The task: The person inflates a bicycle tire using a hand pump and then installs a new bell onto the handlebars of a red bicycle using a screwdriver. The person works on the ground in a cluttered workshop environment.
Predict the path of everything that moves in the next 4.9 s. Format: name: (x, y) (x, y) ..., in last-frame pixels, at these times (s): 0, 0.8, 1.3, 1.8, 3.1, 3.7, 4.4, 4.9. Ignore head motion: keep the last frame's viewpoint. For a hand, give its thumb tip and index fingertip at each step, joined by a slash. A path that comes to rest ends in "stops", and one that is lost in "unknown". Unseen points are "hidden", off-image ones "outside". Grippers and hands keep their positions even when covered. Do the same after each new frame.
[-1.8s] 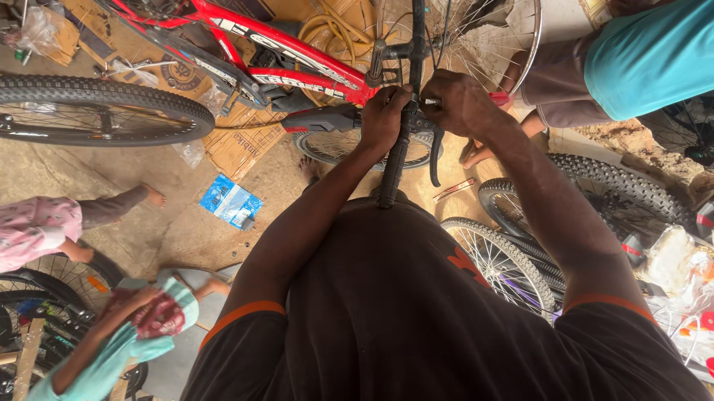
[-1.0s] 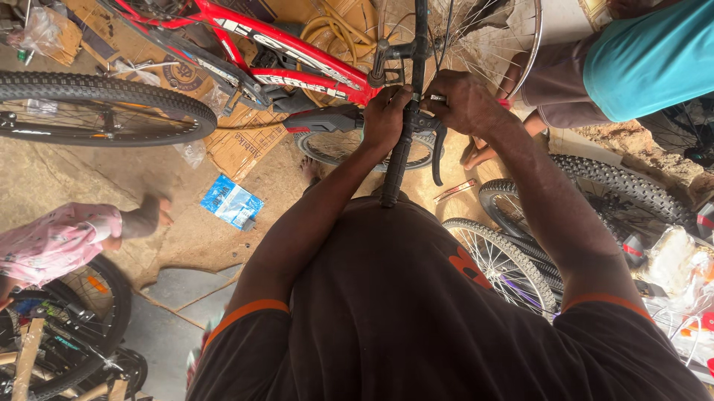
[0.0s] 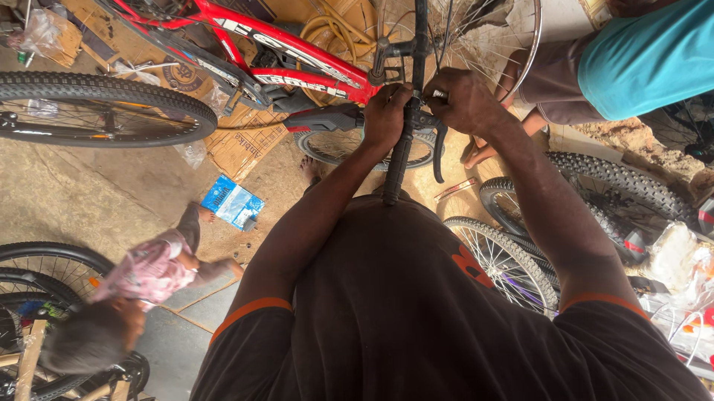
red-handled screwdriver: hidden (466, 115) hidden hidden (478, 86) (476, 83) (448, 178) (509, 119)
left hand: (407, 89)/(410, 90) (392, 86)/(409, 94) (389, 81)/(406, 86) (389, 80)/(405, 85) (390, 82)/(405, 91) (388, 82)/(405, 89) (423, 105)/(397, 82) (432, 113)/(396, 82)
right hand: (430, 102)/(430, 98) (407, 102)/(411, 92) (413, 100)/(417, 94) (416, 103)/(412, 94) (417, 101)/(418, 93) (416, 101)/(418, 96) (447, 200)/(445, 186) (533, 140)/(538, 117)

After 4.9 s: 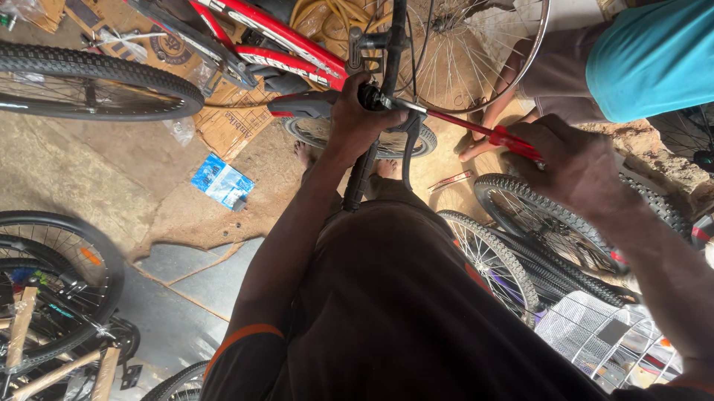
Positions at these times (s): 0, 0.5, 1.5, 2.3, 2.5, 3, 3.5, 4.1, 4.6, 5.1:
red-handled screwdriver: (480, 129) (481, 121) (483, 115) (485, 116) (481, 122) (483, 119) (484, 127) (488, 126) (486, 116) (482, 123)
left hand: (401, 116)/(367, 78) (401, 113)/(372, 82) (396, 111)/(369, 82) (396, 110)/(365, 76) (398, 112)/(368, 79) (387, 107)/(367, 78) (367, 87)/(376, 88) (379, 90)/(384, 96) stops
right hand: (503, 155)/(509, 130) (511, 143)/(515, 124) (520, 143)/(515, 126) (519, 120)/(525, 98) (512, 136)/(511, 126) (503, 142)/(506, 114) (511, 153)/(513, 125) (521, 144)/(521, 125) (506, 137)/(513, 120) (514, 141)/(508, 123)

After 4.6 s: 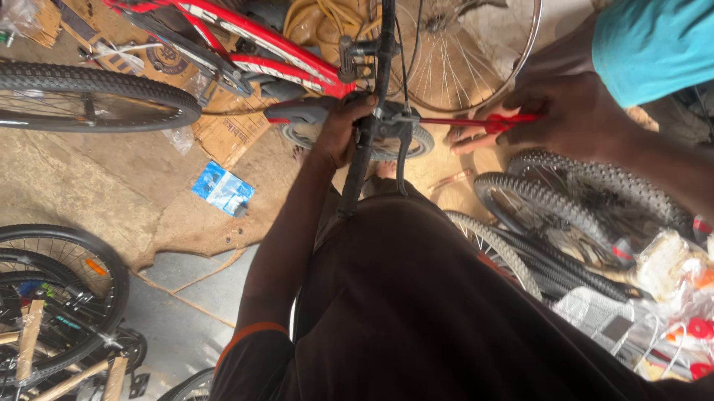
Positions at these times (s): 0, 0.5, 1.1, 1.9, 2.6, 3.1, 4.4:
red-handled screwdriver: (480, 124) (477, 131) (478, 125) (476, 126) (482, 115) (471, 123) (416, 93)
left hand: (375, 98)/(377, 100) (376, 102)/(377, 102) (394, 122)/(365, 92) (392, 121)/(367, 94) (395, 120)/(366, 91) (392, 116)/(363, 89) (393, 110)/(372, 110)
right hand: (500, 145)/(507, 128) (509, 148)/(502, 130) (519, 143)/(514, 126) (520, 150)/(515, 138) (515, 115)/(514, 102) (499, 129)/(506, 109) (402, 136)/(404, 136)

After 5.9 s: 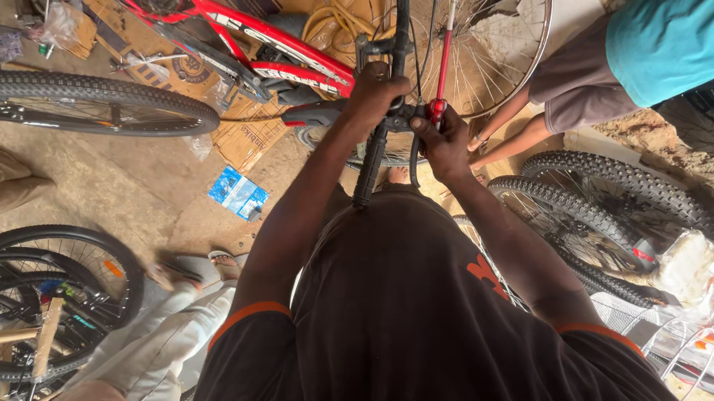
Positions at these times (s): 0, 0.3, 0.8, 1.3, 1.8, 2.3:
red-handled screwdriver: (442, 76) (445, 71) (447, 73) (447, 75) (456, 96) (382, 168)
left hand: (407, 85)/(397, 78) (407, 75)/(400, 71) (368, 108)/(407, 132) (374, 113)/(401, 136) (400, 108)/(408, 82) (392, 111)/(408, 69)
right hand: (414, 118)/(419, 116) (419, 114)/(423, 112) (419, 115)/(422, 112) (417, 114)/(421, 112) (420, 124)/(427, 115) (375, 182)/(378, 175)

